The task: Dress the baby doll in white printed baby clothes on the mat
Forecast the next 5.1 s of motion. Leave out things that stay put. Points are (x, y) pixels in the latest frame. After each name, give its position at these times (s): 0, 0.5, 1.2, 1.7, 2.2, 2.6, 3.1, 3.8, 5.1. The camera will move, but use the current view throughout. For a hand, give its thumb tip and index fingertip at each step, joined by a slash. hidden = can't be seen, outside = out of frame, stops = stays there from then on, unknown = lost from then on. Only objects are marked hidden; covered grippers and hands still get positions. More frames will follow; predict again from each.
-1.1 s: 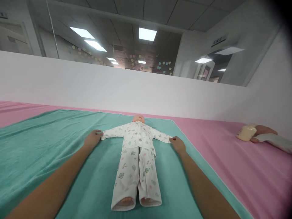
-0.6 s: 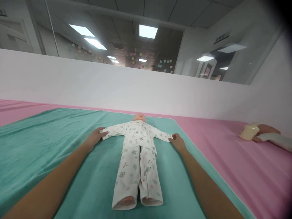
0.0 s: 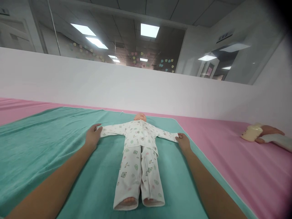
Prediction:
left hand: (102, 128)/(101, 125) (101, 131)/(99, 126) (103, 132)/(104, 128) (103, 132)/(103, 128) (103, 132)/(104, 128) (103, 132)/(104, 128) (103, 133)/(104, 129) (104, 133)/(105, 130) (105, 133)/(106, 131)
right hand: (177, 137)/(177, 135) (177, 138)/(178, 134) (136, 124)/(135, 123) (139, 125)/(140, 120) (137, 126)/(136, 124) (136, 128)/(138, 123) (138, 140)/(140, 129) (138, 140)/(139, 130) (140, 199)/(130, 167)

